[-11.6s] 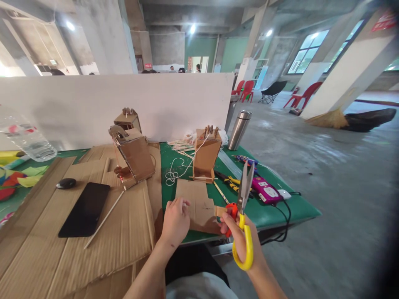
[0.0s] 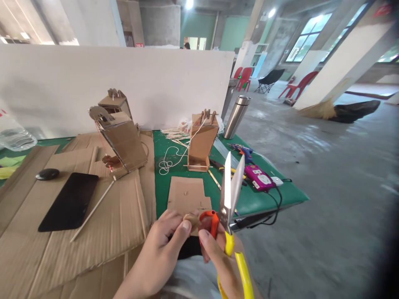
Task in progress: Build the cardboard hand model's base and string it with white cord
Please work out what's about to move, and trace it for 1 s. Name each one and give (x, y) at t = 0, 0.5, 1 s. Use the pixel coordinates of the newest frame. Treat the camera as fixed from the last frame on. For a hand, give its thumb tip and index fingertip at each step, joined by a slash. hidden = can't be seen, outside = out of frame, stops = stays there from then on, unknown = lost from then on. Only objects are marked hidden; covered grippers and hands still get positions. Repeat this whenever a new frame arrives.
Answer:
small round cardboard piece: (192, 222) (194, 233) (177, 210)
left hand: (190, 220)/(198, 240) (191, 221)/(194, 238) (175, 205)/(175, 218)

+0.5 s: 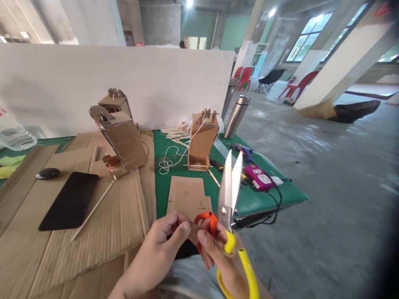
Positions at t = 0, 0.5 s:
small round cardboard piece: (194, 232) (178, 209)
left hand: (191, 220)/(194, 237) (175, 205)/(175, 217)

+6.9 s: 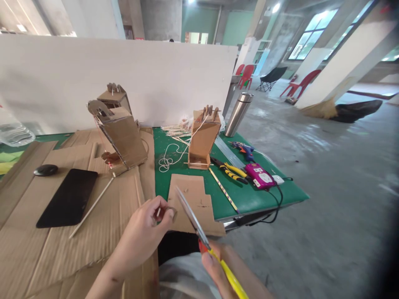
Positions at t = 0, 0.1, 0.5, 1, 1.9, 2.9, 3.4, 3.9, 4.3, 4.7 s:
scissors with red and yellow handles: (204, 240) (212, 230) (220, 199) (209, 194) (202, 201) stops
left hand: (170, 209)/(165, 219) (164, 205)/(160, 213) (157, 184)/(157, 187) (172, 208)/(172, 210) (179, 197)/(181, 199) (163, 187)/(164, 190) (157, 177)/(158, 178) (160, 162)/(161, 165) (162, 163)/(163, 166) (169, 174)/(164, 174)
right hand: (197, 252)/(199, 262) (202, 239)/(204, 243) (215, 208)/(226, 204) (213, 205)/(219, 193) (189, 188)/(188, 193) (160, 163)/(163, 164) (166, 156)/(168, 157) (161, 157)/(166, 159) (163, 159)/(170, 161) (168, 168)/(177, 171)

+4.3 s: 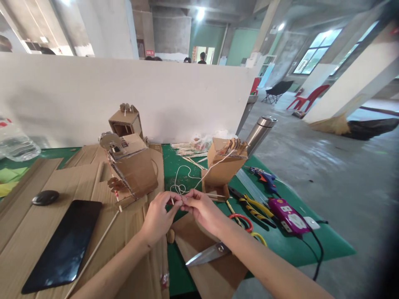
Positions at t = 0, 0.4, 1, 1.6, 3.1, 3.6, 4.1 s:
left hand: (179, 200)/(179, 202) (186, 213)/(180, 212) (178, 205)/(177, 213) (174, 209)/(176, 215) (176, 209)/(178, 216) (174, 209)/(181, 213) (173, 208)/(181, 215)
right hand: (182, 199)/(189, 199) (187, 211)/(197, 213) (217, 131)/(220, 132) (197, 138)/(196, 140) unknown

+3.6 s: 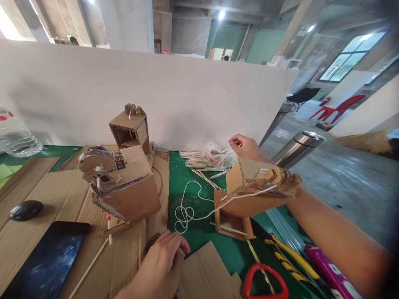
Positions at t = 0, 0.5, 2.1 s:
scissors with red and yellow handles: (262, 284) (262, 284) outside
small round cardboard piece: (152, 242) (152, 242) outside
left hand: (178, 250)/(187, 258) (177, 252)/(188, 265) outside

